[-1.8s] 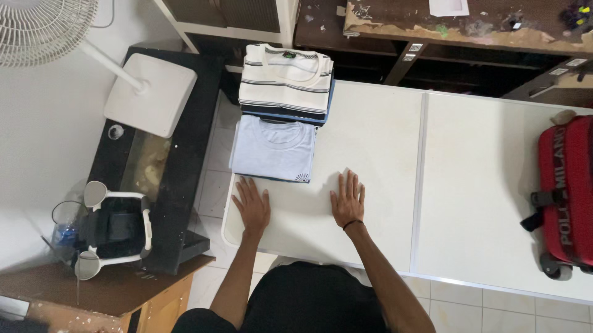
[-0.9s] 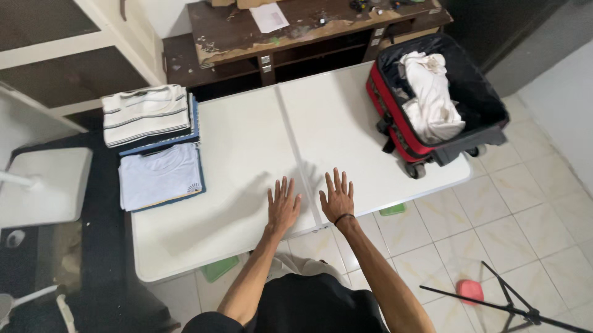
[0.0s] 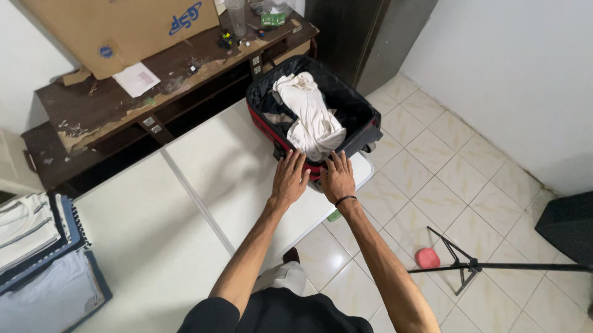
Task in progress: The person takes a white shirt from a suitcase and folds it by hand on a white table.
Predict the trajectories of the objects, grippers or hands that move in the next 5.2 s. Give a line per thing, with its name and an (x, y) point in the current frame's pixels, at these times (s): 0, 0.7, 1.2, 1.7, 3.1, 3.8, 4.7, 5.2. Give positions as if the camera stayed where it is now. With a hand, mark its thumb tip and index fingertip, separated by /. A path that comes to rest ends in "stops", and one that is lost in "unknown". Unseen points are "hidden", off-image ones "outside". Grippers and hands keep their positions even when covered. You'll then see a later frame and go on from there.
white T-shirt with black print: (309, 116) (309, 116) (310, 115) (313, 114) (298, 109) (299, 114) (257, 150) (195, 181)
left hand: (308, 171)/(302, 154) (316, 150)/(312, 153) (319, 157)/(314, 153) (322, 144)/(314, 136) (284, 109)/(271, 100) (284, 126)/(278, 114) (220, 146)/(207, 137) (172, 181)/(166, 180)
right hand: (323, 171)/(328, 160) (323, 146)/(326, 136) (317, 126)/(319, 109) (317, 118)/(316, 105) (330, 127)/(329, 108) (311, 108)/(305, 80) (252, 127)/(245, 115) (227, 147)/(214, 130)

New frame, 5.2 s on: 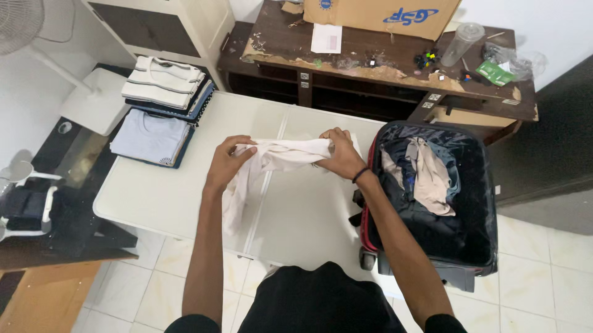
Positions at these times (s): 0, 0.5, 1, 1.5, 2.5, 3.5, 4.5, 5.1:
white T-shirt with black print: (269, 165) (280, 166) (266, 175) (265, 178) (264, 179) (285, 162) (272, 143) (268, 146)
left hand: (254, 150)/(253, 145) (257, 152)/(259, 146) (279, 152)/(279, 147) (280, 175)/(282, 167) (249, 168)/(248, 160) (244, 159)/(240, 145) (235, 174)/(234, 166) (224, 159)/(219, 154)
right hand: (316, 163)/(322, 141) (308, 135)/(312, 131) (286, 151)/(291, 138) (287, 151)/(289, 144) (262, 198)/(279, 161) (297, 164)/(309, 148) (309, 180)/(313, 169) (309, 170)/(317, 164)

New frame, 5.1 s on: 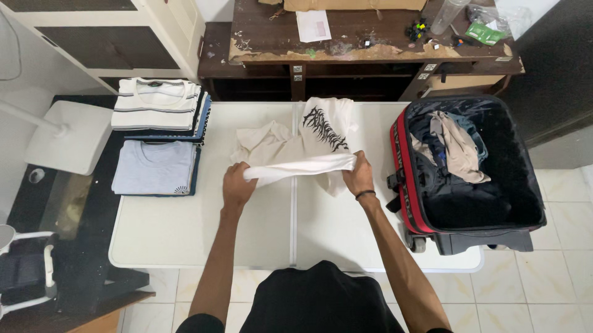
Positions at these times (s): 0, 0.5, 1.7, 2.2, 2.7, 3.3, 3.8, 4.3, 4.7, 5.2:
white T-shirt with black print: (298, 151) (303, 151) (288, 183) (286, 180) (283, 180) (285, 181) (286, 189) (286, 202) (287, 211) (285, 208)
left hand: (255, 176)/(249, 171) (248, 172)/(248, 159) (240, 154)/(232, 140) (256, 205)/(254, 197) (236, 210)/(230, 198) (222, 223)/(213, 227) (209, 232)/(209, 234) (192, 248)/(195, 246) (203, 261)/(199, 261) (211, 274)/(195, 281)
right hand: (346, 167)/(353, 159) (345, 177)/(352, 169) (344, 154)/(348, 139) (335, 198)/(340, 186) (337, 200)/(343, 186) (334, 222)/(356, 207) (362, 237)/(366, 235) (382, 268)/(386, 264) (369, 288)/(369, 283) (357, 274)/(373, 269)

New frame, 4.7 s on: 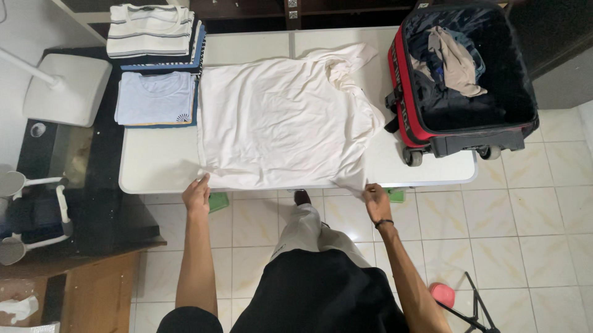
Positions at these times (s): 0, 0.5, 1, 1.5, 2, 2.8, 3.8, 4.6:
left hand: (206, 173)/(202, 175) (214, 187)/(199, 195) (305, 191)/(310, 193) (335, 184)/(336, 180) (331, 186)/(331, 180) (332, 203)/(330, 187) (271, 189)/(265, 186) (201, 194)/(199, 195)
right hand: (365, 191)/(366, 189) (354, 186)/(370, 182) (345, 190)/(348, 185) (357, 178)/(347, 182) (385, 163)/(382, 158) (360, 170)/(376, 165) (376, 175)/(383, 162) (353, 185)/(356, 179)

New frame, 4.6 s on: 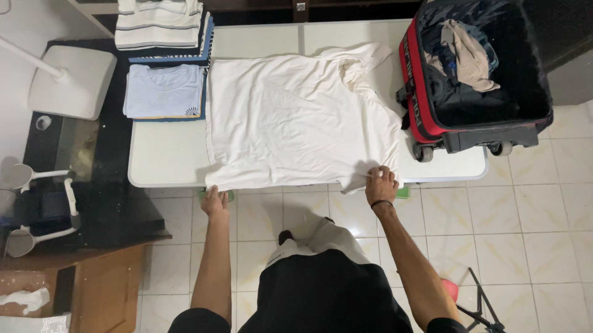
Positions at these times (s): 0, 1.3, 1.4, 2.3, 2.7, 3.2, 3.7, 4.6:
white T-shirt with black print: (298, 120) (293, 133) (293, 132) (294, 133) (296, 125) (294, 121) (293, 113) (290, 99)
left hand: (214, 185)/(212, 186) (211, 188)/(211, 188) (208, 187)/(209, 189) (232, 188)/(226, 175) (255, 175)/(248, 160) (247, 163)/(236, 150) (235, 115)/(230, 101) (228, 66)/(231, 57)
right hand: (367, 179)/(370, 173) (340, 204)/(342, 183) (341, 205)/(343, 184) (353, 182)/(363, 165) (353, 159)/(359, 144) (361, 143)/(376, 129) (343, 104)/(347, 91) (359, 24)/(360, 23)

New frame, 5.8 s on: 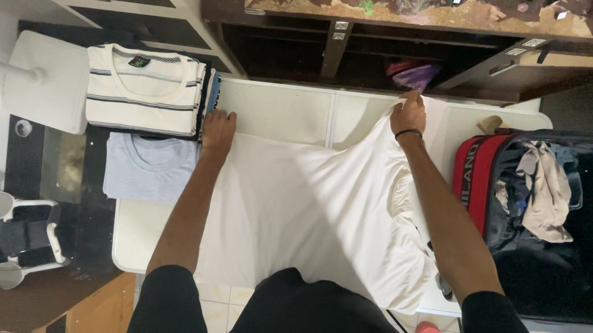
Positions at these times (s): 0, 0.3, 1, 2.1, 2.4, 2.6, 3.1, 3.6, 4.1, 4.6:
white T-shirt with black print: (315, 213) (314, 215) (325, 217) (330, 224) (332, 227) (329, 225) (326, 224) (328, 220) (331, 211) (333, 211)
left hand: (227, 124)/(228, 120) (243, 140)/(238, 134) (256, 156)/(246, 135) (308, 189)/(304, 167) (308, 190)/(304, 168) (307, 190)/(302, 168) (289, 186)/(284, 164) (333, 193)/(335, 171) (347, 176)/(351, 154) (312, 176)/(308, 154)
right hand: (400, 103)/(404, 95) (385, 117)/(403, 98) (387, 142)/(398, 121) (445, 191)/(452, 185) (409, 208)/(424, 197) (410, 204)/(433, 195) (400, 205)/(417, 189) (394, 191)/(413, 174) (419, 185)/(439, 168) (372, 185)/(383, 163)

